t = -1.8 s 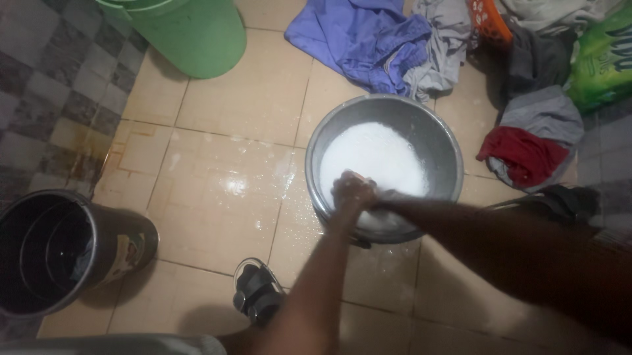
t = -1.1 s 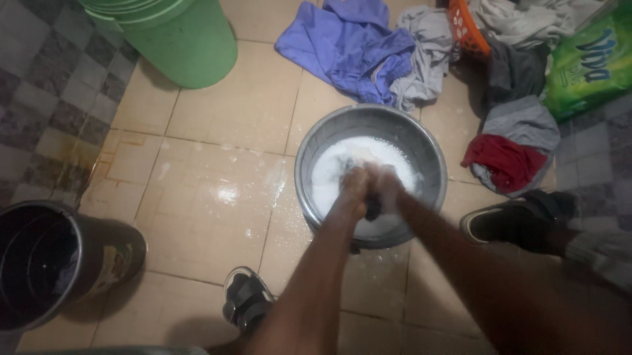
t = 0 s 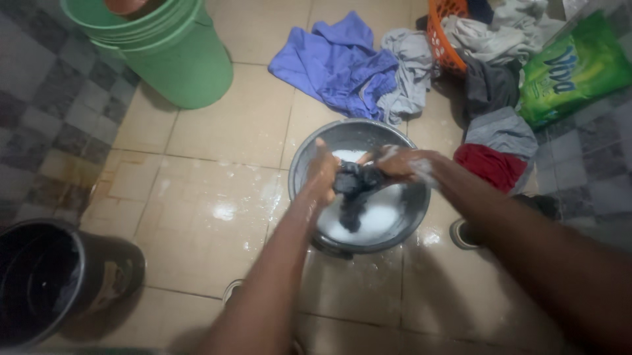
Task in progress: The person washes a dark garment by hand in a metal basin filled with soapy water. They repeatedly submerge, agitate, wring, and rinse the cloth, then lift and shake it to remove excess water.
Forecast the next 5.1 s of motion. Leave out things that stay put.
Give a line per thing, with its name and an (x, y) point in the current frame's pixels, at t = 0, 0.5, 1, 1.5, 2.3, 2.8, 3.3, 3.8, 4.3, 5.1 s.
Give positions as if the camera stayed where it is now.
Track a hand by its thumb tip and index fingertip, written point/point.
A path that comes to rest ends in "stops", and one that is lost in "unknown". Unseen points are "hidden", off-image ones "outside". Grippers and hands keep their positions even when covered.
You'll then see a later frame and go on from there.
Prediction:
dark grey wet garment: (355, 189) (342, 171) (391, 161) (360, 169) (351, 220) (348, 212) (375, 204) (374, 227) (377, 184) (375, 186)
left hand: (321, 138)/(342, 155) (371, 86)/(354, 120) (348, 103)/(341, 119) (301, 113)/(310, 129) (340, 188)/(335, 196) (339, 182)/(340, 194) (349, 169)/(364, 175) (331, 141)/(355, 142) (328, 131)/(362, 149) (319, 176)/(320, 186)
right hand: (365, 172)/(363, 177) (356, 189)/(360, 166) (419, 138)/(397, 160) (385, 195)/(389, 189) (340, 230)/(345, 220) (338, 212)/(344, 206) (349, 175)/(355, 176) (356, 155)/(362, 151) (371, 130)/(364, 145) (443, 163)/(444, 160)

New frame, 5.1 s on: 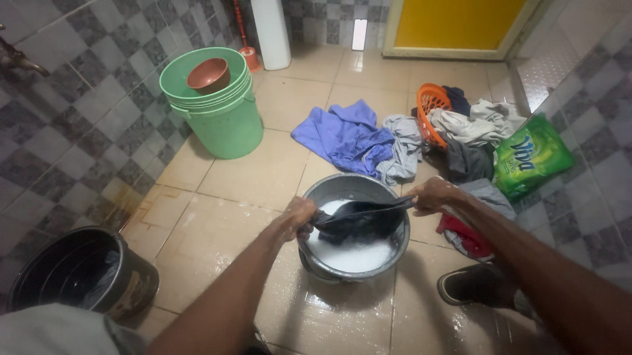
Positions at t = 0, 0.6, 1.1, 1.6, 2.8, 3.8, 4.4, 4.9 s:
dark grey wet garment: (360, 221) (368, 218) (360, 203) (333, 217) (351, 257) (348, 224) (345, 254) (353, 257)
left hand: (317, 208)/(317, 215) (344, 214)/(326, 211) (333, 188)/(323, 184) (364, 213)/(360, 218) (337, 212)/(340, 228) (323, 210)/(323, 225) (337, 214)/(349, 225) (358, 218)/(359, 223)
right hand: (416, 208)/(418, 207) (412, 184)/(411, 195) (395, 173)/(407, 173) (352, 201)/(354, 213) (341, 236)/(350, 241) (335, 224)/(338, 227) (339, 251)/(342, 247) (342, 232)/(346, 224)

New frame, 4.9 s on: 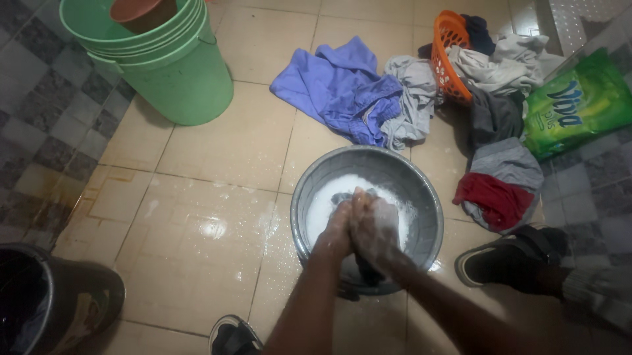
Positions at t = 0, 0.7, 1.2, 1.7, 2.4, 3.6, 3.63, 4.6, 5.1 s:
dark grey wet garment: (366, 258) (374, 240) (366, 246) (349, 211) (363, 238) (374, 254) (373, 254) (377, 241) (379, 216)
left hand: (371, 209)/(369, 213) (349, 187)/(369, 197) (351, 173)/(367, 184) (330, 171)/(358, 182) (356, 209)/(346, 210) (365, 209)/(375, 220) (364, 205)/(375, 216) (369, 188)/(377, 199) (346, 165)/(367, 179)
right hand: (350, 227)/(353, 215) (359, 215)/(359, 205) (363, 214)/(362, 197) (355, 206)/(351, 193) (339, 231)/(343, 233) (353, 197)/(359, 197) (351, 200)/(357, 199) (349, 196)/(355, 198) (350, 212)/(356, 214)

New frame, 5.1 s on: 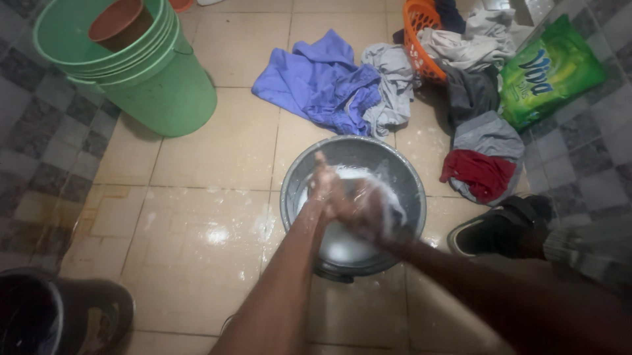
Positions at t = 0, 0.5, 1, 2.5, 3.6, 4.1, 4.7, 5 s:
dark grey wet garment: (363, 202) (369, 194) (356, 224) (360, 160) (364, 201) (355, 229) (335, 213) (357, 228)
left hand: (324, 156)/(347, 168) (296, 135)/(332, 145) (360, 181)/(345, 195) (272, 106)/(281, 112) (377, 201)/(378, 205) (345, 206)/(339, 208) (321, 193)/(342, 200) (328, 195)/(343, 200)
right hand: (335, 201)/(342, 202) (371, 136)/(353, 158) (363, 164)/(358, 175) (456, 134)/(450, 131) (363, 173)/(348, 170) (328, 240)/(333, 234) (336, 215)/(338, 215) (334, 192)/(336, 199)

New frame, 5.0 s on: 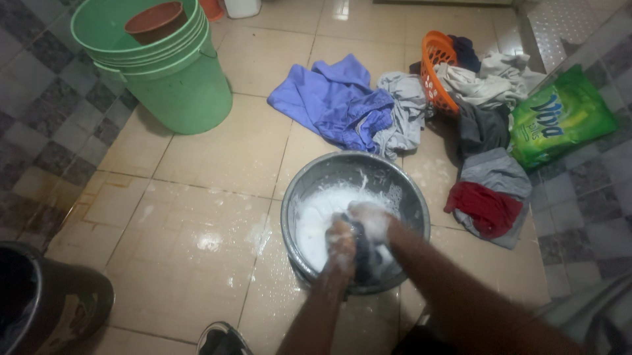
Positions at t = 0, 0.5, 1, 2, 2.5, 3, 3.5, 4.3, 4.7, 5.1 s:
dark grey wet garment: (359, 248) (346, 242) (345, 261) (339, 241) (371, 221) (365, 243) (365, 247) (354, 258) (352, 221) (351, 224)
left hand: (335, 210)/(349, 218) (320, 190)/(325, 196) (331, 272)/(328, 265) (334, 222)/(343, 230) (349, 215)/(360, 217) (350, 206)/(362, 206) (340, 201)/(359, 209) (332, 189)/(346, 196) (348, 202)/(356, 202) (344, 189)/(356, 202)
right hand: (342, 208)/(342, 215) (333, 207)/(331, 212) (342, 257)/(338, 248) (330, 248)/(322, 248) (342, 230)/(337, 232) (347, 202)/(349, 198) (346, 209)/(348, 202) (344, 210)/(348, 205) (356, 215)/(360, 215) (353, 213)/(353, 223)

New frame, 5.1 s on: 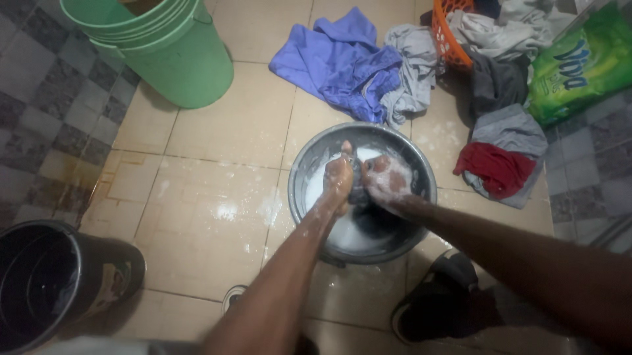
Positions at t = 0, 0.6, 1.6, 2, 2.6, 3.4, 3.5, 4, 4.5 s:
dark grey wet garment: (357, 185) (343, 214) (368, 216) (368, 215) (380, 212) (374, 178) (377, 178) (364, 199) (367, 232)
left hand: (349, 150)/(362, 163) (330, 207)/(325, 205) (350, 187)/(367, 195) (342, 174)/(353, 180) (357, 168)/(375, 181) (347, 156)/(347, 173) (366, 173)/(353, 186) (362, 148)/(351, 164) (374, 163)/(361, 178)
right hand: (359, 175)/(359, 186) (329, 202)/(332, 213) (346, 181)/(344, 197) (348, 163)/(343, 171) (358, 171)/(358, 180) (364, 140)/(361, 157) (368, 132)/(363, 150) (376, 197)/(369, 158) (382, 206)/(364, 192)

